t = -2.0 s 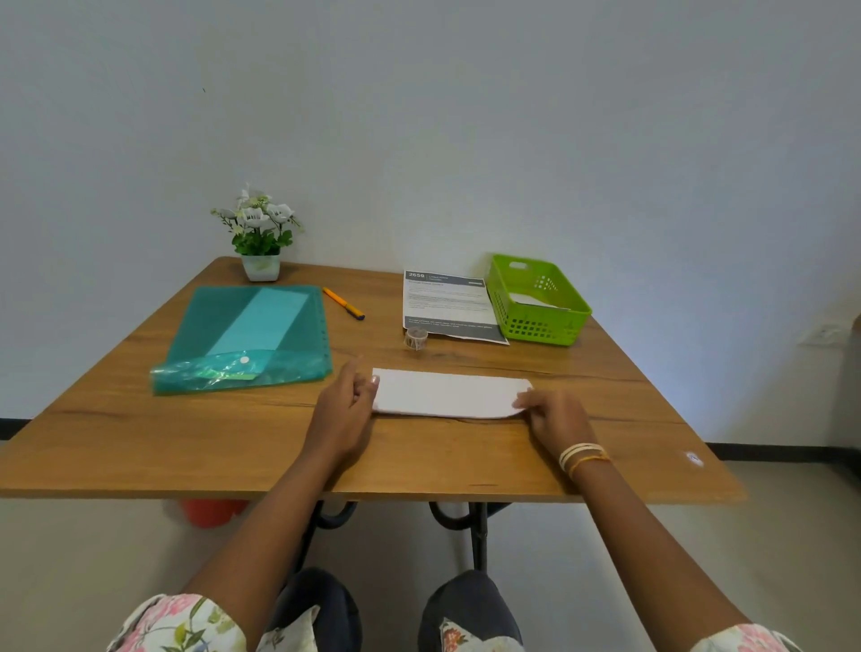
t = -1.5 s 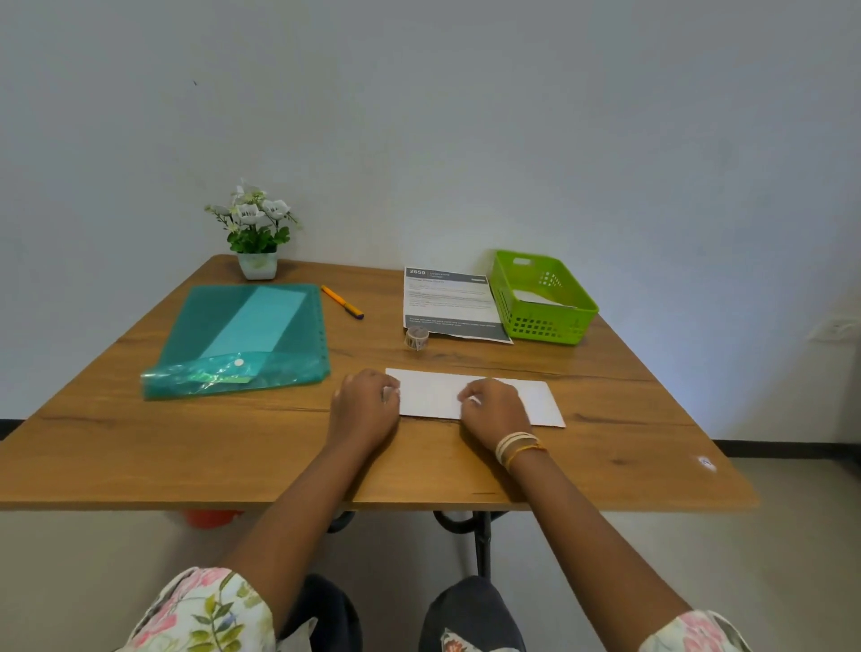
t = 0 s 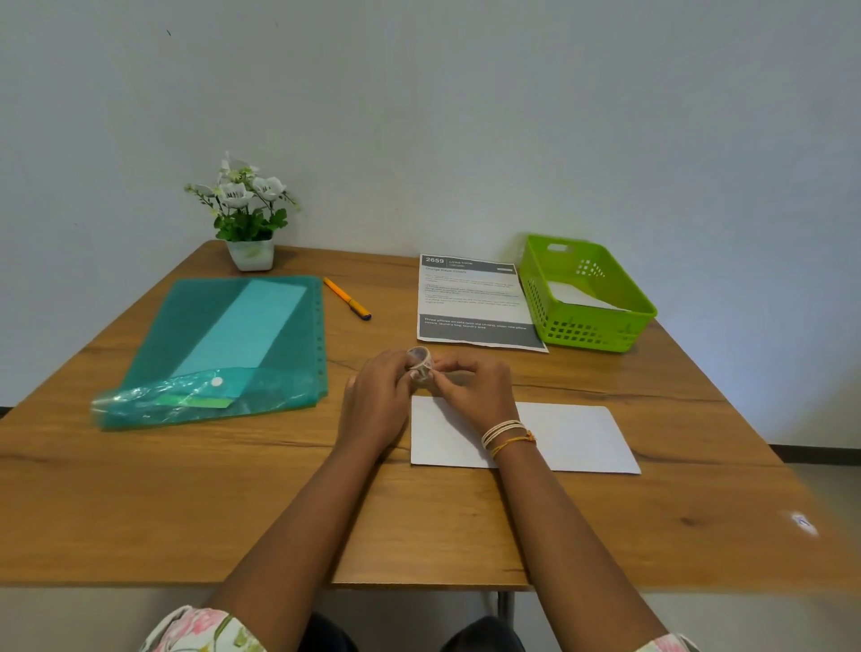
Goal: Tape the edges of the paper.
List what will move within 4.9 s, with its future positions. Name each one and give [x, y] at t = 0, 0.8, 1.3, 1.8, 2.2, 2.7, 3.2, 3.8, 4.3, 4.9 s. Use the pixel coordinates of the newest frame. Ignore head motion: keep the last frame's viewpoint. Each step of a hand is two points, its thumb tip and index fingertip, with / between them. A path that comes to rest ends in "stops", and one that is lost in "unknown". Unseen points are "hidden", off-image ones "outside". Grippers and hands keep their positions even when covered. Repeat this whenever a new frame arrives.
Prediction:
small piece of sticker tape: hidden [441, 361] [450, 356] [452, 364] [492, 385] [562, 415] [595, 422] [615, 411] [603, 421] [603, 418]
left hand: [411, 368]/[422, 366] [405, 376]/[415, 370] [410, 376]/[414, 357] [435, 388]/[436, 359] [480, 404]/[485, 386] [547, 426]/[547, 411] [583, 420]/[576, 417] [587, 428]/[589, 425] [581, 421]/[582, 407] [598, 415]/[587, 403]
right hand: [430, 373]/[433, 368] [449, 366]/[449, 365] [451, 366]/[451, 364] [452, 375]/[449, 378] [490, 394]/[492, 399] [555, 428]/[558, 425] [599, 432]/[602, 429] [618, 421]/[619, 424] [608, 423]/[606, 432] [604, 428]/[611, 433]

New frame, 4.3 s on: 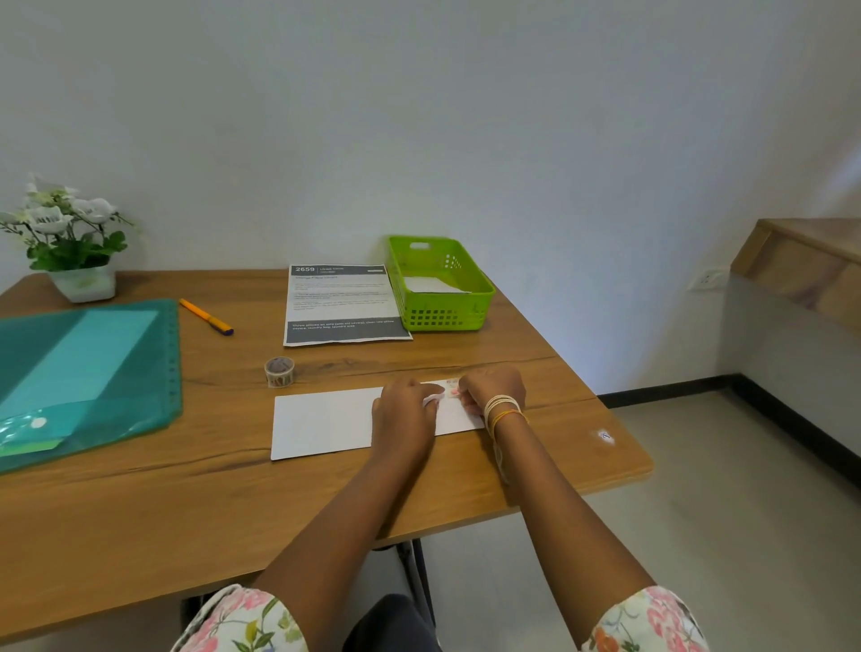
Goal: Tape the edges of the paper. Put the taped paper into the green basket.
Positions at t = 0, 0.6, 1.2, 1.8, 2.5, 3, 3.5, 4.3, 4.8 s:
white envelope: [377, 418] [377, 418] [377, 418] [377, 418] [374, 417] [370, 423] [392, 451] [396, 342] [445, 283]
small piece of sticker tape: [452, 389] [452, 386] [451, 386] [446, 392] [450, 390] [450, 390] [436, 379] [337, 299] hidden
left hand: [434, 392]/[436, 381] [448, 384]/[441, 377] [452, 382]/[439, 378] [441, 395]/[431, 372] [431, 426]/[387, 384] [429, 431]/[374, 374] [399, 399]/[376, 409] [377, 342]/[370, 339] [434, 308]/[429, 285]
right hand: [459, 390]/[460, 399] [456, 395]/[460, 398] [459, 387]/[451, 385] [452, 405]/[450, 396] [456, 406]/[459, 387] [462, 408]/[466, 392] [463, 409]/[468, 403] [441, 384]/[432, 363] [472, 312]/[466, 281]

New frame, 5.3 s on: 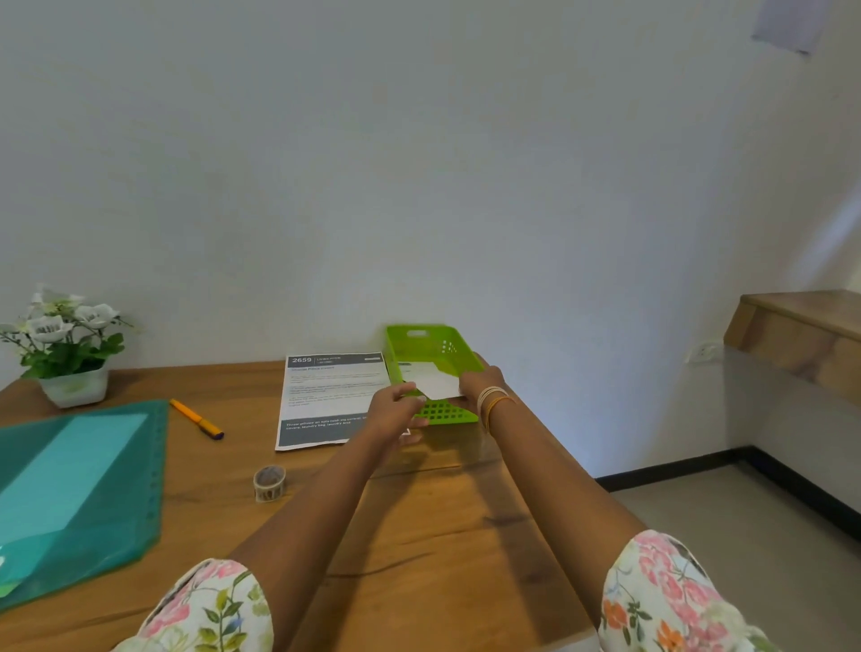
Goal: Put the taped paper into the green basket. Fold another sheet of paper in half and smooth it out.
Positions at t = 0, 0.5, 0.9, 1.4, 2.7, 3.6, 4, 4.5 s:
printed sheet of paper: [334, 399] [334, 399] [334, 399] [334, 399] [309, 443] [345, 549] [354, 543] [370, 541]
left hand: [424, 400]/[418, 386] [404, 424]/[405, 410] [372, 444]/[380, 432] [294, 480]/[300, 467] [231, 494]/[215, 471] [221, 521]/[207, 479] [247, 553]/[254, 524] [258, 549]/[260, 513]
right hand: [460, 387]/[460, 365] [433, 387]/[472, 374] [444, 388]/[459, 383] [345, 471]/[338, 472] [389, 465]/[390, 476] [450, 505]/[437, 514] [427, 510]/[425, 519] [255, 590]/[283, 535]

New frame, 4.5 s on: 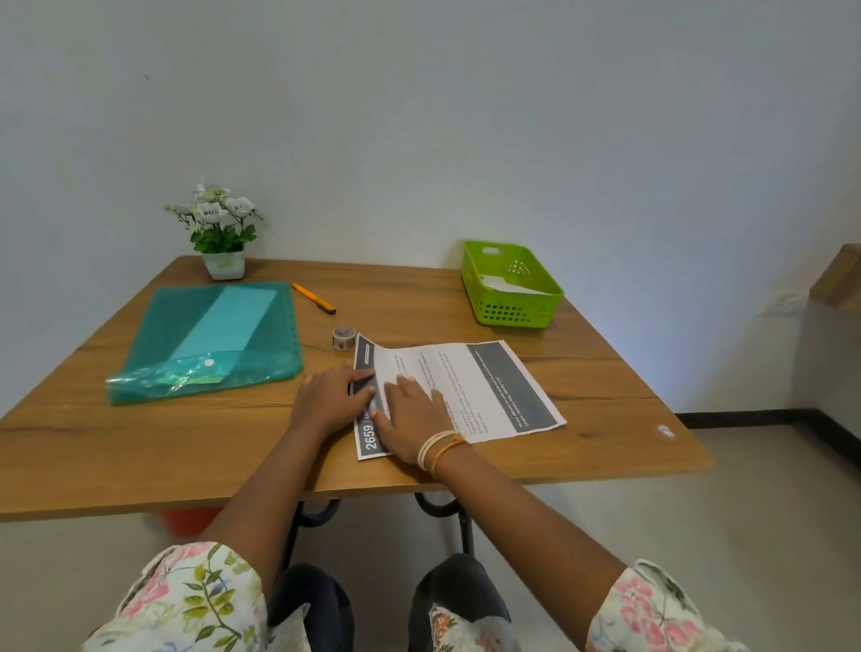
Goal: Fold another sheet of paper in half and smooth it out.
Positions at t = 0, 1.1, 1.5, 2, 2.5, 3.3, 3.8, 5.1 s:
printed sheet of paper: [452, 394] [444, 386] [450, 378] [471, 382] [463, 379] [466, 377] [466, 378] [423, 396]
left hand: [373, 382]/[372, 361] [349, 365]/[350, 346] [355, 363]/[350, 338] [401, 387]/[405, 377] [395, 383]/[396, 367] [394, 380]/[387, 347] [413, 396]/[418, 379] [410, 395]/[414, 368]
right hand: [374, 406]/[388, 379] [414, 403]/[430, 378] [378, 418]/[399, 372] [435, 388]/[447, 358] [436, 388]/[440, 369] [448, 378]/[442, 371] [443, 400]/[460, 394] [472, 403]/[470, 381]

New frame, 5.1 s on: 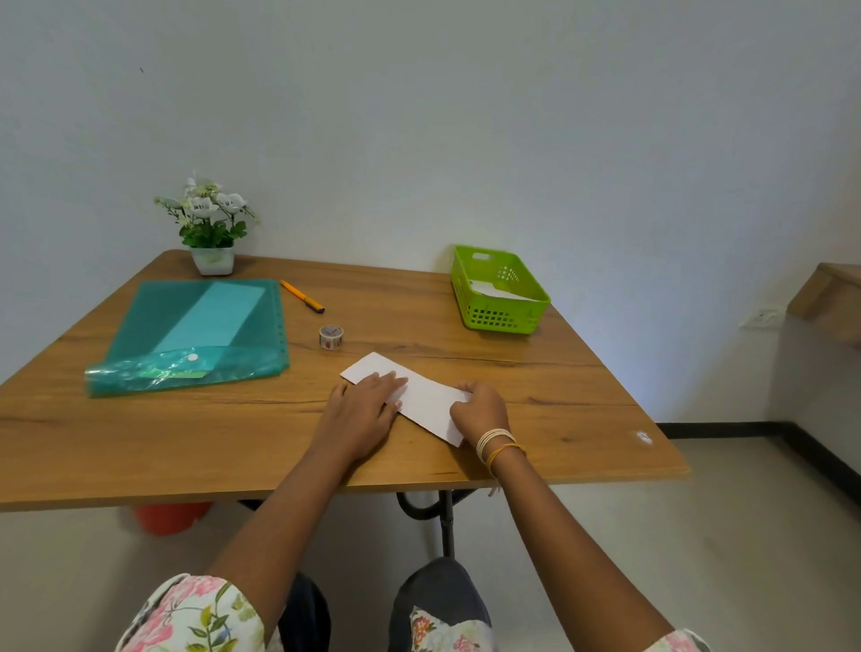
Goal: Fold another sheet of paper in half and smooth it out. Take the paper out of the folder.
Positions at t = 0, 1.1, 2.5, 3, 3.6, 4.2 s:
printed sheet of paper: [412, 397] [424, 385] [453, 365] [419, 365] stops
teal plastic folder: [198, 335] [198, 335] [198, 335] [198, 335] [215, 330] [230, 347]
white envelope with yellow flap strip: [206, 331] [206, 331] [206, 331] [206, 331] [218, 323] [232, 333]
left hand: [398, 396]/[404, 369] [396, 397]/[393, 366] [383, 394]/[392, 382] [270, 390]/[283, 385] [202, 366]/[226, 352] [206, 393]/[209, 358]
right hand: [460, 405]/[459, 384] [424, 401]/[442, 373] [431, 396]/[443, 386] [288, 365]/[295, 334] [318, 364]/[310, 357] [324, 381]/[326, 380]

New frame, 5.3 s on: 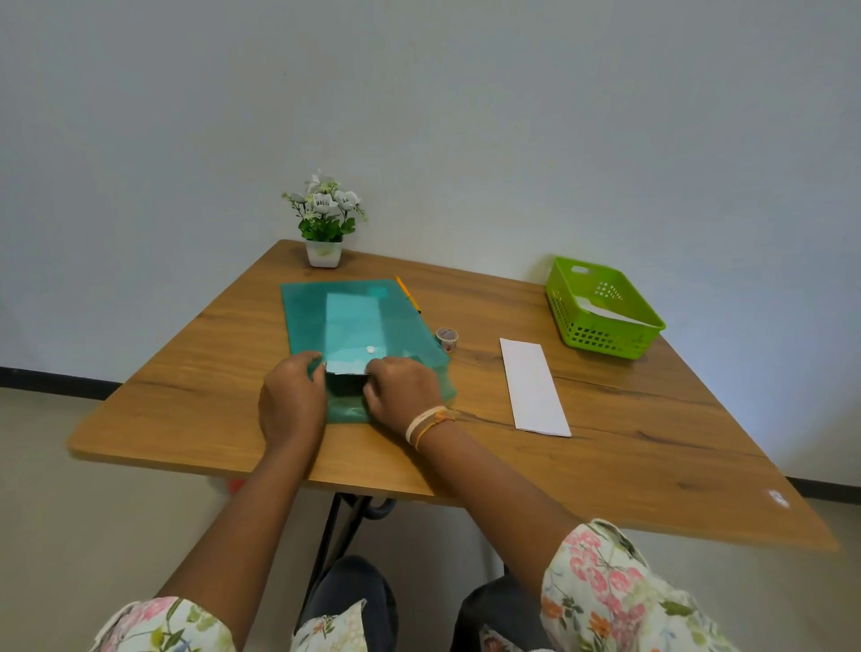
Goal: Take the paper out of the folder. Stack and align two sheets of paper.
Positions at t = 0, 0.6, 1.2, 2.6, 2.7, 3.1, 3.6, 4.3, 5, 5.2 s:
printed sheet of paper: [533, 386] [533, 386] [533, 386] [533, 386] [533, 386] [533, 386] [537, 388] [539, 372] [533, 424] [534, 417]
teal plastic folder: [359, 344] [353, 337] [350, 327] [317, 323] stops
white envelope with yellow flap strip: [355, 335] [467, 342] [481, 329] [460, 362] [443, 364] [430, 361] [434, 365] [433, 356] [422, 350] [420, 348]
left hand: [316, 364]/[314, 353] [327, 369]/[324, 369] [385, 390]/[378, 355] [431, 336]/[400, 321] [431, 362]/[395, 331] [452, 403]/[440, 380] [461, 408]/[448, 387] [451, 395]/[454, 393] [451, 395]/[460, 378] [452, 393]/[454, 373]
right hand: [370, 376]/[375, 378] [557, 340]/[561, 350] [561, 353]/[564, 353] [525, 390]/[519, 389] [515, 396]/[507, 396] [482, 407]/[469, 401] [527, 396]/[555, 391] [530, 389]/[550, 373] [534, 441]/[534, 399] [539, 435]/[539, 397]

